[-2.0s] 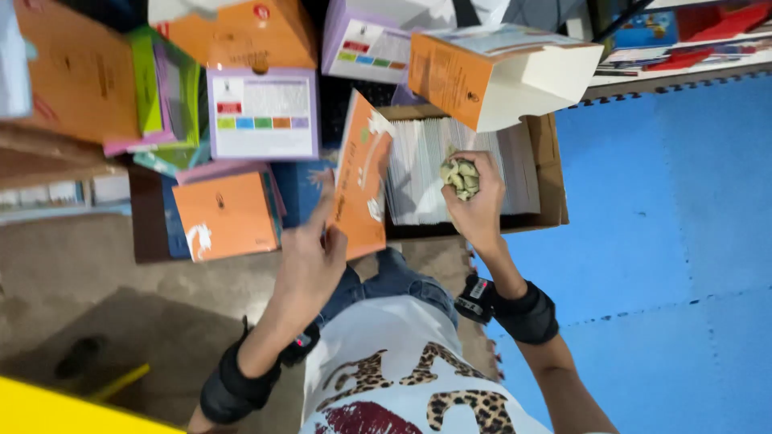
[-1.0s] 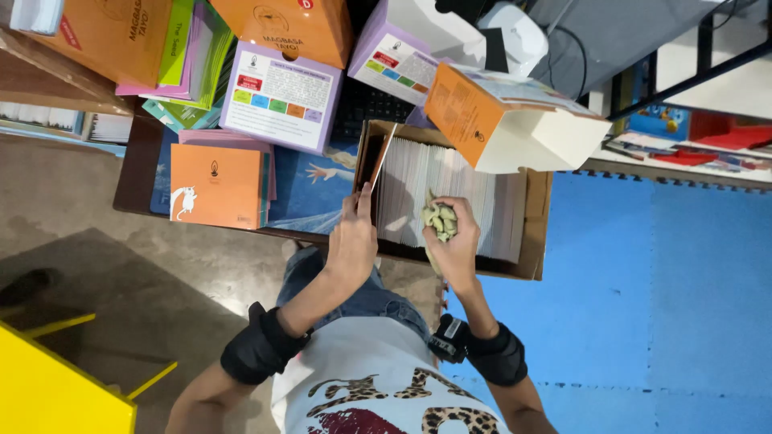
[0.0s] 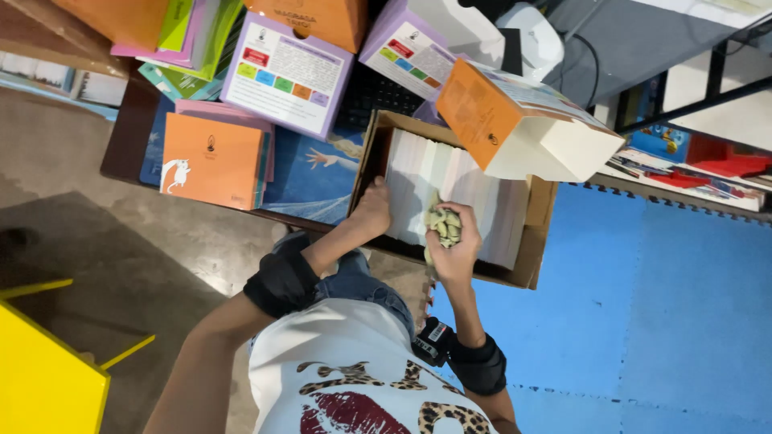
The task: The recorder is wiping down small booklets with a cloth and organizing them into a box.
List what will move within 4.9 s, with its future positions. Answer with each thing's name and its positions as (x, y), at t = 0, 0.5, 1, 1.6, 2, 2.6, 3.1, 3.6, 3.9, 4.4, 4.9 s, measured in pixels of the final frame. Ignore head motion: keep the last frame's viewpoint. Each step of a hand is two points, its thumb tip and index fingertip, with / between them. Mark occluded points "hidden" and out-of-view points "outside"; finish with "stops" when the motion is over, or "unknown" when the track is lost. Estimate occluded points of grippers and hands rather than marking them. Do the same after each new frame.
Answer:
light green cloth: (443, 225) (430, 213) (321, 158) (314, 170) (286, 153) (181, 123) (212, 126) (208, 132) (106, 122) (225, 191) (169, 118)
orange cat booklet: (210, 162) (210, 162) (210, 162) (248, 146) (167, 137) (97, 134) (115, 143) (75, 120) (83, 90) (69, 109) (106, 152)
left hand: (381, 207)/(375, 177) (415, 211)/(421, 176) (300, 163)/(305, 145) (233, 157)/(205, 136) (159, 137)/(161, 113) (91, 129)/(131, 109) (96, 137)/(139, 113) (54, 119)/(100, 98) (75, 112)/(110, 85) (85, 111)/(51, 32) (132, 201)/(130, 127)
right hand: (431, 227)/(441, 208) (420, 220)/(426, 191) (341, 146)/(331, 131) (321, 170)/(330, 160) (286, 147)/(306, 129) (165, 135)/(180, 97) (201, 140)/(205, 96) (200, 141)/(213, 99) (87, 175)/(53, 119) (198, 174)/(221, 152) (148, 134)/(152, 88)

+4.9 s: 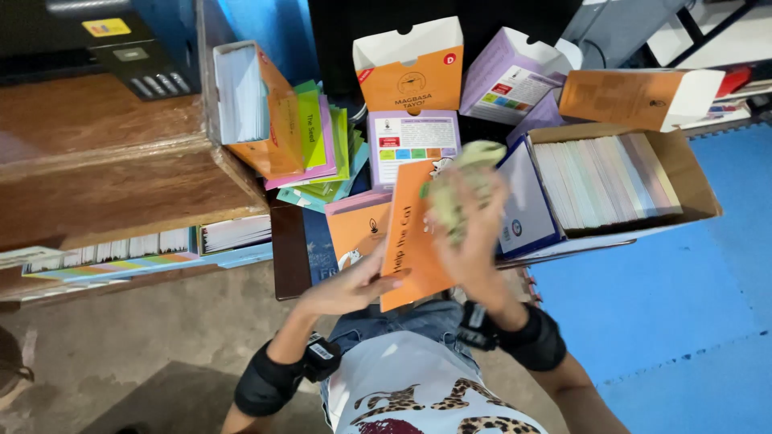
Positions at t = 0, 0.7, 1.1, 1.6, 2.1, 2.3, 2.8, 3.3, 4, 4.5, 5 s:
light green cloth: (461, 190) (458, 227) (545, 186) (581, 184) (560, 220) (539, 226) (548, 220) (548, 223) (547, 228) (558, 231) (561, 231)
orange cat booklet: (425, 235) (474, 218) (505, 229) (549, 163) (561, 155) (581, 154) (559, 159) (536, 170) (496, 192) hidden hidden
left hand: (400, 284)/(400, 220) (432, 276)/(438, 222) (460, 276)/(475, 228) (508, 223)/(515, 183) (537, 204)/(517, 154) (553, 207)/(535, 145) (547, 218)/(517, 169) (536, 229)/(509, 183) (512, 227)/(480, 202) (512, 214)/(488, 185) (506, 191)/(502, 159)
right hand: (432, 214)/(451, 172) (439, 252)/(445, 225) (523, 205)/(537, 170) (561, 214)/(566, 185) (567, 226)/(542, 205) (551, 230)/(526, 216) (554, 224)/(534, 214) (546, 227)/(540, 220) (550, 235)/(555, 224) (565, 240)/(553, 228) (571, 239)/(551, 230)

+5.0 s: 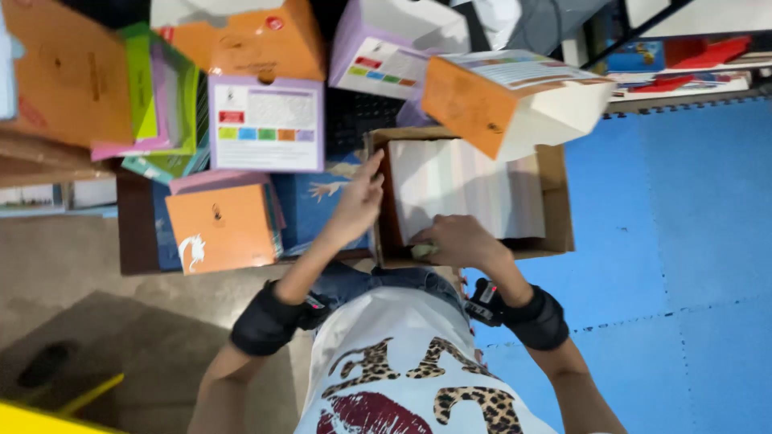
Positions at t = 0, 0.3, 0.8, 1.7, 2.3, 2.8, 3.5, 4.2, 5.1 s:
light green cloth: (422, 250) (429, 231) (326, 236) (254, 201) (226, 194) (200, 239) (235, 217) (259, 260) (453, 196)
orange cat booklet: (221, 228) (221, 228) (236, 226) (192, 229) (173, 255) (127, 206) (281, 239) (306, 187) (378, 196)
left hand: (377, 191)/(379, 152) (238, 195)/(219, 169) (199, 233)/(182, 223) (165, 252)/(161, 228) (156, 252)/(163, 226) (124, 206)/(151, 184) (230, 285)/(251, 267) (253, 277)/(232, 229) (374, 254)/(359, 208)
right hand: (429, 261)/(413, 245) (427, 245)/(416, 222) (320, 252)/(312, 218) (240, 218)/(231, 186) (210, 218)/(202, 176) (210, 275)/(167, 253) (211, 258)/(184, 218) (259, 291)/(230, 282) (449, 212)/(443, 182)

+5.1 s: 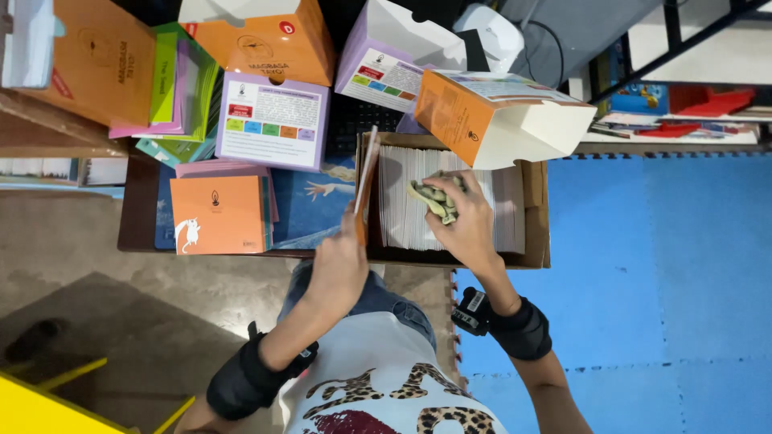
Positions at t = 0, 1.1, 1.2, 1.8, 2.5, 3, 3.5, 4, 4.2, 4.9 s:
light green cloth: (437, 198) (433, 206) (431, 208) (427, 215) (441, 215) (429, 220) (325, 209) (200, 173) (198, 203) (218, 183)
orange cat booklet: (364, 187) (380, 177) (380, 176) hidden hidden hidden hidden hidden hidden hidden
orange cat booklet: (218, 215) (218, 215) (218, 215) (218, 215) (218, 215) (226, 206) (226, 212) (191, 194) (141, 162) (127, 224)
left hand: (355, 245)/(347, 199) (377, 233)/(368, 204) (377, 237)/(368, 202) (387, 231)/(379, 210) (402, 228)/(394, 177) (254, 199)/(225, 175) (210, 224)/(191, 205) (196, 208)/(192, 176) (144, 184)/(153, 156) (139, 226)/(154, 187)
right hand: (431, 213)/(428, 182) (425, 216)/(443, 182) (424, 218)/(440, 183) (421, 225)/(435, 190) (436, 223)/(447, 192) (421, 228)/(431, 199) (321, 212)/(326, 185) (189, 195)/(186, 157) (195, 226)/(172, 203) (213, 201)/(198, 166)

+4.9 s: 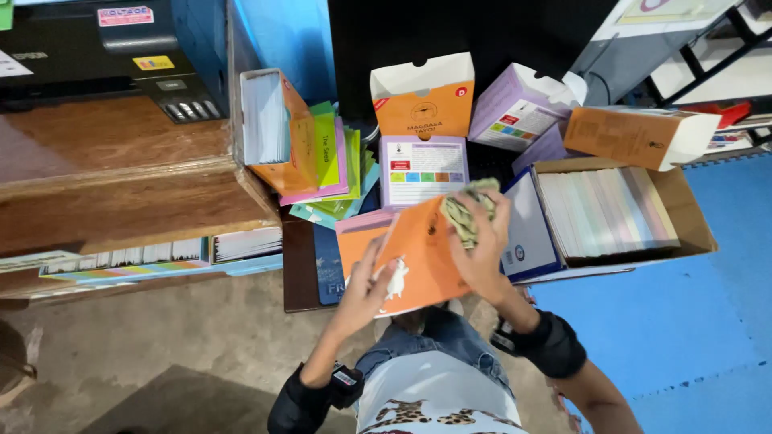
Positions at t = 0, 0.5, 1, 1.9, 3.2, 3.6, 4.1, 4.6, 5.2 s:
light green cloth: (468, 213) (438, 246) (506, 239) (476, 240) (623, 211) (660, 126) (600, 77) (593, 69) (573, 105)
orange cat booklet: (422, 256) (392, 229) (428, 225) (489, 250) (587, 177) (576, 184) (592, 179) (584, 182) (591, 189)
empty orange carton with open flap: (633, 136) (633, 136) (633, 136) (633, 136) (633, 136) (627, 86) (571, 36) (576, 33) (545, 67)
left hand: (393, 266)/(387, 234) (359, 246)/(350, 217) (378, 271)/(383, 238) (434, 297)/(442, 260) (548, 232)/(527, 198) (547, 236)/(519, 209) (558, 235)/(540, 203) (553, 237)/(531, 206) (552, 243)/(539, 200)
right hand: (455, 231)/(456, 202) (430, 279)/(423, 260) (477, 243)/(485, 223) (454, 265)/(461, 238) (621, 209)/(633, 159) (667, 118)/(683, 100) (617, 52)/(620, 49) (615, 38)/(620, 44) (568, 83)/(578, 74)

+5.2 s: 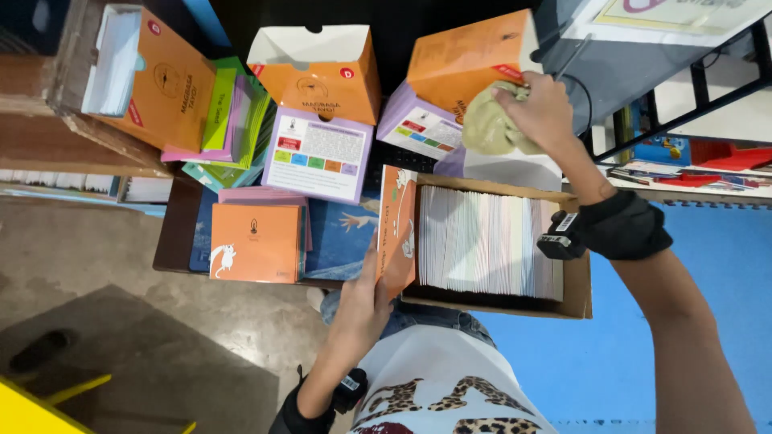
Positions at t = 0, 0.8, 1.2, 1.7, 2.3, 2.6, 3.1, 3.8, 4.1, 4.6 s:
light green cloth: (499, 121) (462, 246) (451, 244) (457, 248) (459, 247) (457, 248) (469, 278) (374, 271) (319, 254) (320, 251)
orange cat booklet: (397, 233) (414, 216) (416, 211) hidden hidden hidden hidden hidden hidden hidden
orange cat booklet: (255, 242) (255, 242) (255, 242) (255, 242) (255, 242) (255, 242) (255, 242) (271, 228) (271, 214) (257, 269)
empty orange carton with open flap: (473, 66) (472, 91) stops
left hand: (379, 277)/(372, 226) (403, 277)/(390, 225) (418, 264)/(410, 238) (423, 263)/(421, 237) (444, 244)/(414, 216) (439, 253)/(414, 208) (326, 256)/(337, 220) (238, 247)/(231, 231) (247, 237)/(246, 213) (216, 287)/(237, 239)
right hand: (495, 93)/(517, 84) (449, 227)/(448, 217) (418, 217)/(434, 218) (432, 225)/(449, 219) (435, 227)/(445, 220) (438, 235)/(452, 228) (459, 253)/(472, 247) (375, 266)/(393, 250) (318, 252)/(337, 234) (314, 244)/(332, 226)

